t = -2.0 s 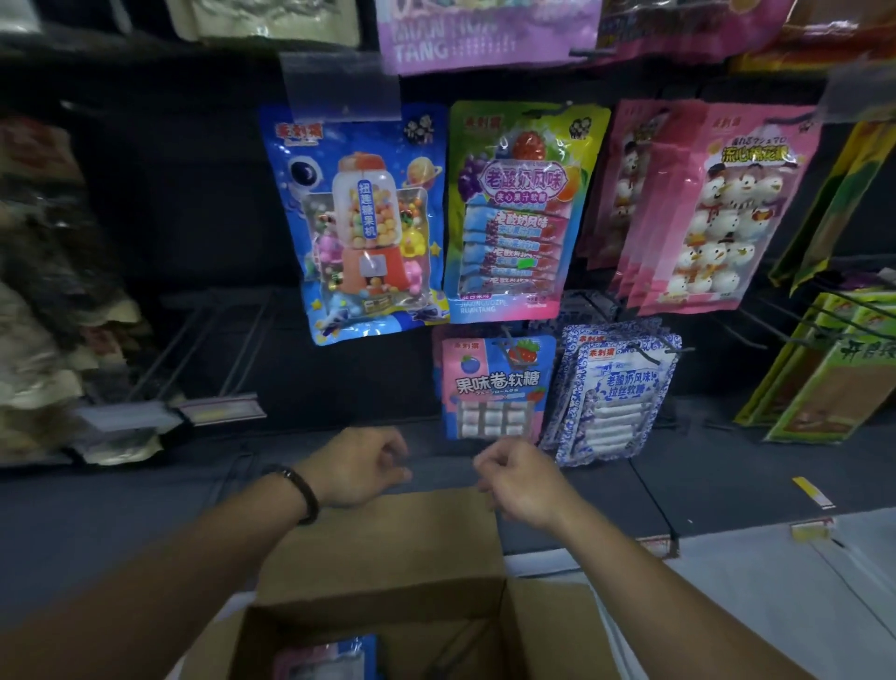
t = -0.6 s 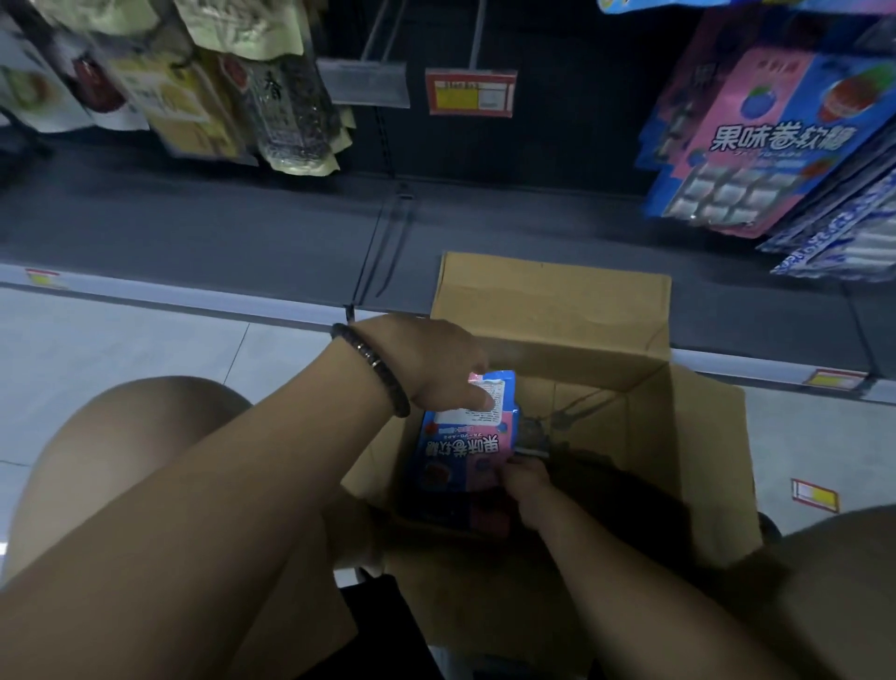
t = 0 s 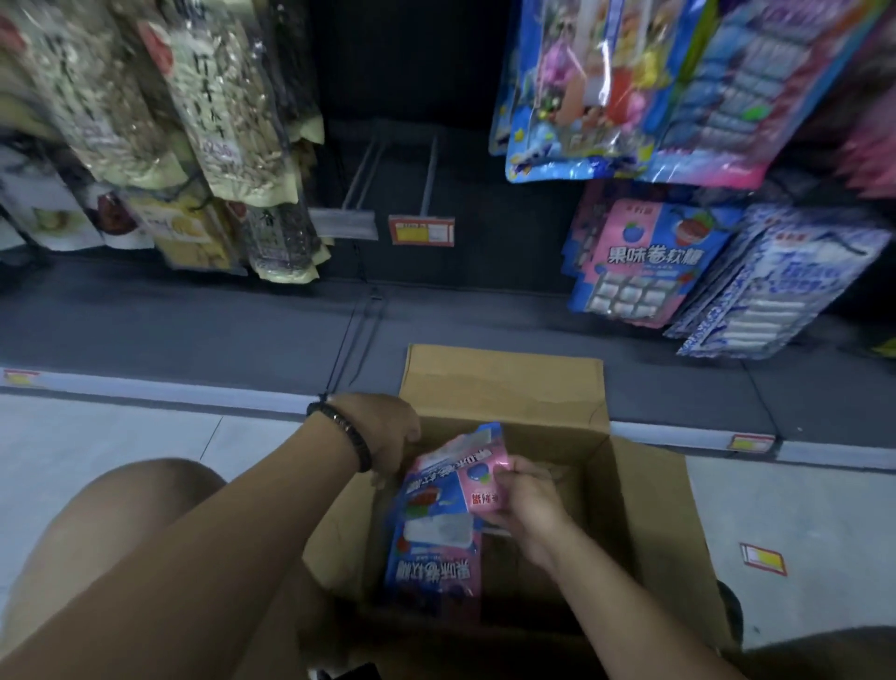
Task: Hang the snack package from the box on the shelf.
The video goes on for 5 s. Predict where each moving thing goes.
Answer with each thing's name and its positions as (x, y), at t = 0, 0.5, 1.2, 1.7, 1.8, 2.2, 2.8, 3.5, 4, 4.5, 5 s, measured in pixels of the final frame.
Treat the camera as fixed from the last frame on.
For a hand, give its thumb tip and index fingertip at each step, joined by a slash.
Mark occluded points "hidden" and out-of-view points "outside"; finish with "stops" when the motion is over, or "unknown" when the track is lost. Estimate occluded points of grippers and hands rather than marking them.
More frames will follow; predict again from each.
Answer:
pink and blue fruit roll candy pack: (455, 477) (559, 387) (578, 379) (660, 321) (669, 315) (662, 290) (649, 283) (650, 259) stops
pink and blue fruit roll candy pack: (435, 564) (435, 564) (435, 564) (435, 564) (435, 564) (435, 564) (435, 564) (435, 564) (435, 564) (435, 564) (434, 519)
left hand: (377, 479)/(403, 443) (530, 457)/(550, 373) (548, 309)/(553, 358) (636, 260)/(639, 281) (645, 254)/(650, 270) (653, 232)/(651, 244) (638, 226)/(638, 237) (590, 289)/(587, 291) (470, 430)/(457, 429) (452, 445)/(445, 447) (479, 431)/(471, 424)
right hand: (495, 470)/(481, 473) (609, 360)/(590, 361) (671, 308)/(662, 315) (761, 259)/(751, 294) (767, 258)/(765, 296) (754, 248)/(745, 260) (731, 263)/(736, 252) (640, 316)/(633, 327) (520, 383)/(516, 388) (462, 548)/(467, 554) (454, 581)/(465, 580)

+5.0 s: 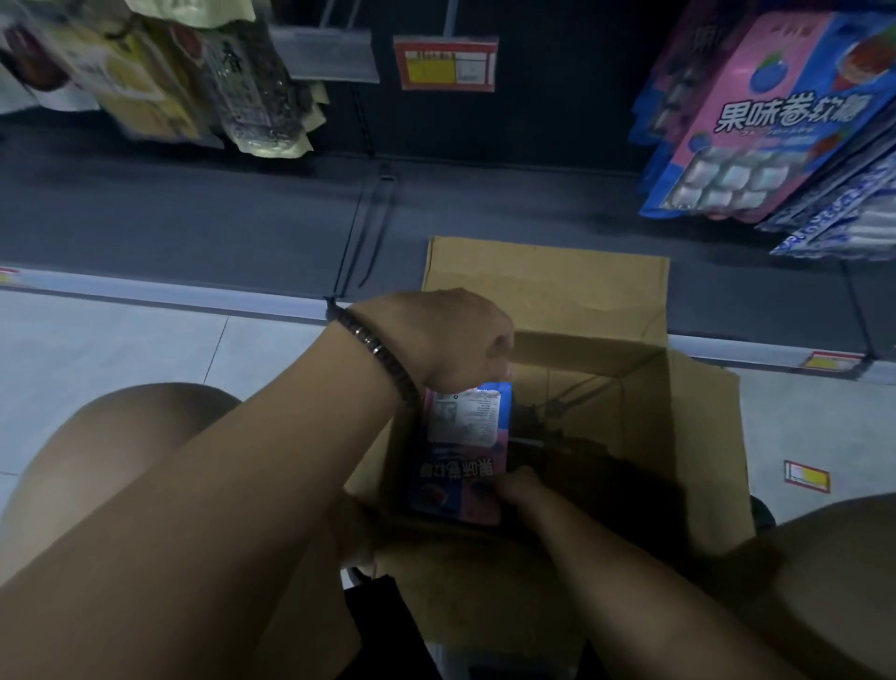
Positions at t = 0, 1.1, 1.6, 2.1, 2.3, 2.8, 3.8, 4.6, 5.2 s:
pink and blue fruit roll candy pack: (461, 451) (709, 330) (744, 287) (830, 323) (879, 263) (888, 165) (840, 112) (765, 78) (819, 66)
left hand: (524, 364)/(510, 350) (544, 393)/(603, 289) (617, 195)/(631, 227) (741, 168)/(737, 217) (841, 113)/(804, 177) outside/(755, 125) (724, 225)/(737, 156) (693, 170)/(712, 66) (718, 230)/(742, 141)
right hand: (479, 492)/(489, 490) (692, 283)/(662, 282) (813, 222)/(787, 251) outside/(884, 233) outside outside (789, 224)/(831, 139) (736, 164)/(788, 72) (815, 168)/(833, 118)

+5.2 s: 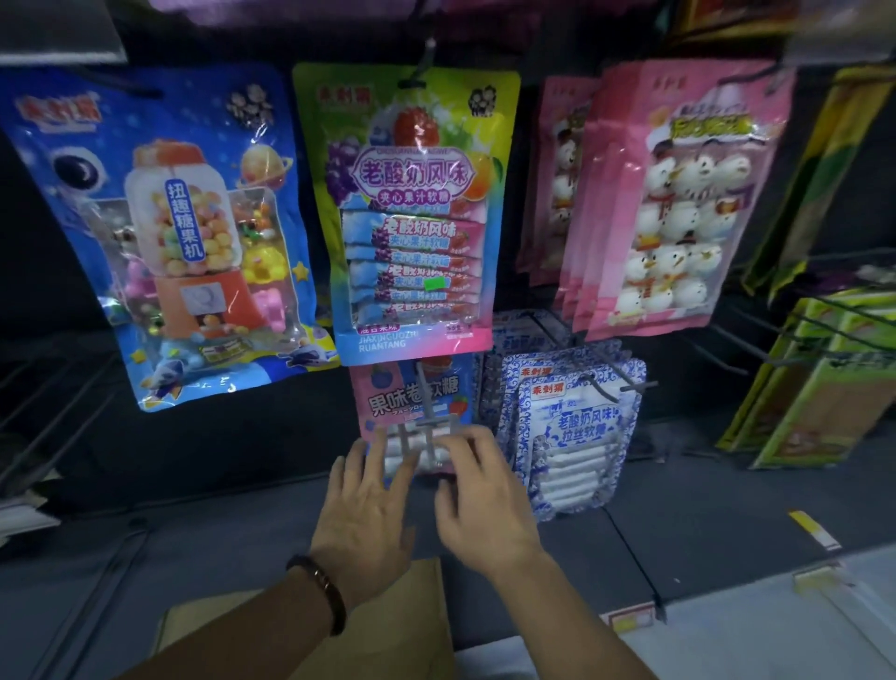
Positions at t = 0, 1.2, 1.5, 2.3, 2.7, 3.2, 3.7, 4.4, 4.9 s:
blue and white patterned candy packs: (574, 432) (540, 396) (540, 394) (530, 394) stops
pink snowman marshmallow packs: (682, 200) (682, 200) (682, 200) (676, 209) (643, 197) (610, 185) stops
green yogurt candy pack: (410, 213) (410, 213) (410, 213) (405, 210) (411, 227) (408, 215) (403, 219) (392, 205) (391, 197)
left hand: (412, 544)/(406, 457) (453, 510)/(456, 435) (463, 545)/(464, 492) (453, 328)/(467, 225) (435, 310)/(462, 214) (439, 312)/(460, 209) (292, 374)/(317, 249) (228, 371)/(258, 257) (186, 399)/(195, 256)
right hand: (444, 482)/(440, 440) (512, 428)/(522, 359) (512, 436)/(527, 379) (643, 283)/(687, 174) (607, 259)/(651, 140) (571, 242)/(609, 141) (425, 340)/(365, 222) (387, 273)/(369, 184) (349, 332)/(325, 258)

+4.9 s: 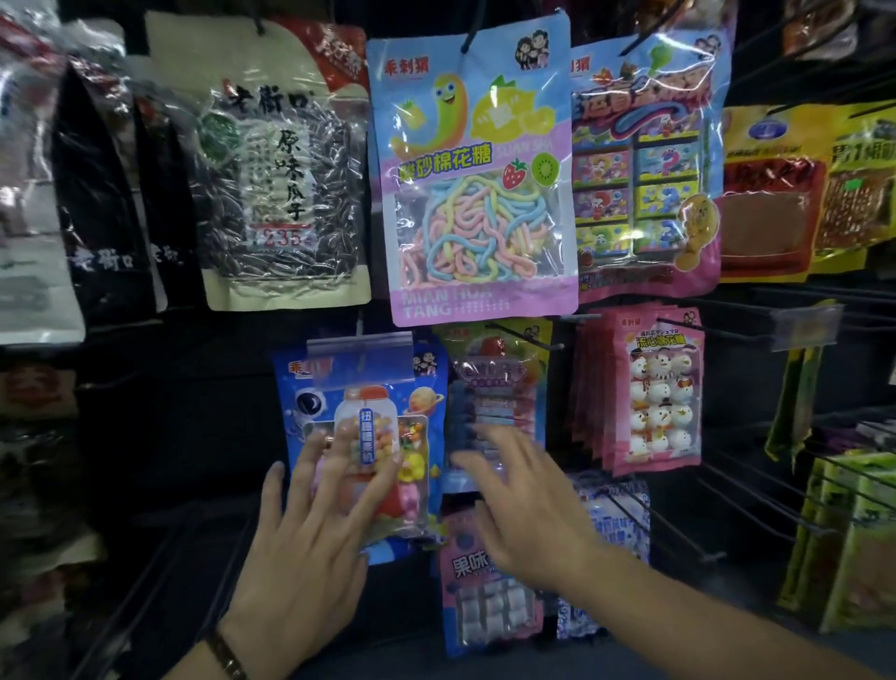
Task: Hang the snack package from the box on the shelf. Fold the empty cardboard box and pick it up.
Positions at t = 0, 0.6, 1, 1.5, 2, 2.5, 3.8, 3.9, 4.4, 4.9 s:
blue gumball machine candy pack: (364, 442) (377, 435) (381, 429) (381, 447) stops
pastel rope marshmallow pack: (476, 171) (476, 171) (476, 171) (476, 171) (482, 171) (470, 175) (456, 163) (456, 163) hidden hidden
blue and pink blind box candy pack: (644, 165) (644, 165) (644, 165) (644, 165) (649, 156) (602, 178) (615, 163) (615, 163) hidden hidden
left hand: (355, 575)/(380, 459) (339, 530)/(360, 420) (348, 501)/(365, 411) (413, 539)/(441, 486) (526, 240)/(543, 137) (511, 255)/(525, 153) (488, 624)/(475, 578) outside unknown
right hand: (485, 514)/(466, 455) (403, 477)/(386, 388) (418, 474)/(385, 390) (506, 461)/(482, 414) (654, 238)/(633, 131) (588, 246)/(577, 155) (594, 464)/(582, 440) (573, 675)/(567, 665) outside outside

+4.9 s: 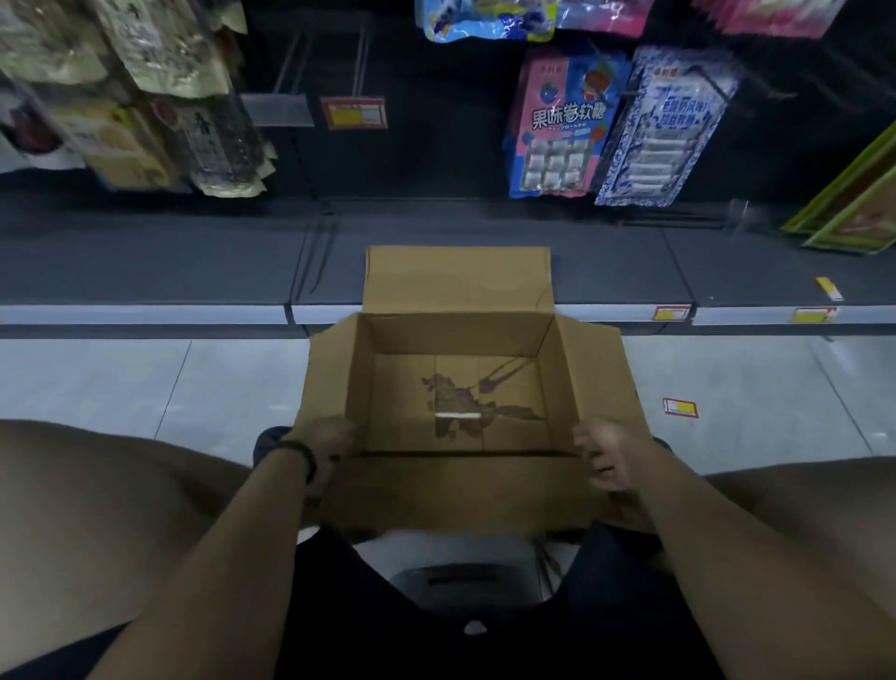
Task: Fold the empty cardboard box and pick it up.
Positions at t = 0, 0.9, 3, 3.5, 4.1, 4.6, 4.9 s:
brown cardboard box: (459, 400) (459, 371) (458, 384) (464, 385) (463, 386) (596, 290) outside
left hand: (357, 431)/(357, 441) (402, 429)/(399, 417) (317, 401)/(314, 427) (437, 449)/(394, 384) (382, 396)/(356, 392) (474, 299)/(447, 295) (741, 9)/(628, 67)
right hand: (572, 431)/(571, 448) (561, 331)/(558, 324) (631, 415)/(632, 428) (547, 372)/(551, 369) (529, 393)/(561, 389) (713, 319)/(729, 317) outside

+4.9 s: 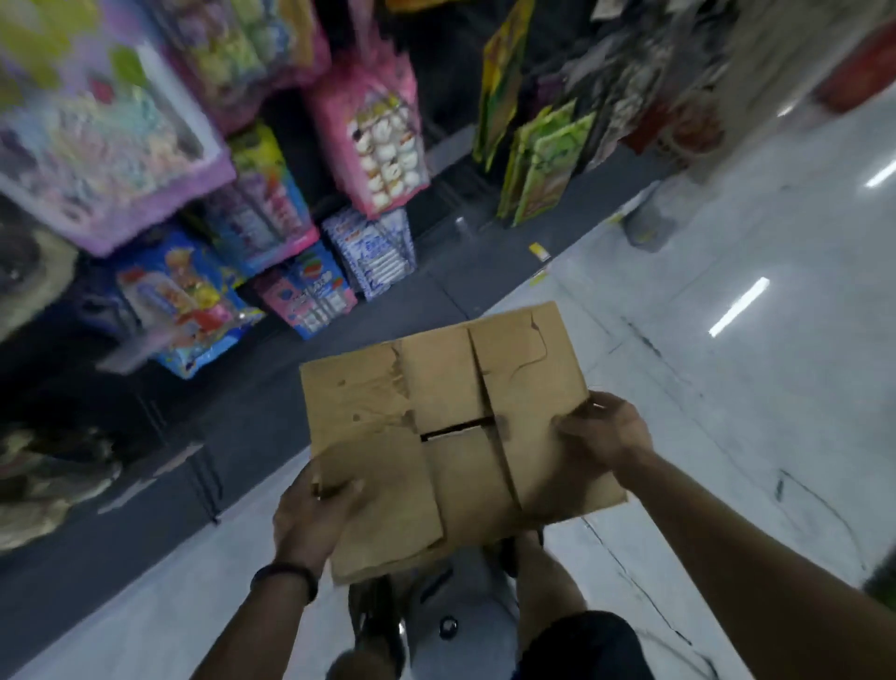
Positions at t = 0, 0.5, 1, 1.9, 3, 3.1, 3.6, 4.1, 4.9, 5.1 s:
brown cardboard box: (459, 437) (846, 344) outside outside outside outside outside outside outside outside
left hand: (361, 475)/(333, 455) (680, 321)/(658, 294) outside outside outside outside outside outside outside outside
right hand: (548, 415)/(577, 391) outside outside outside outside outside outside outside outside outside

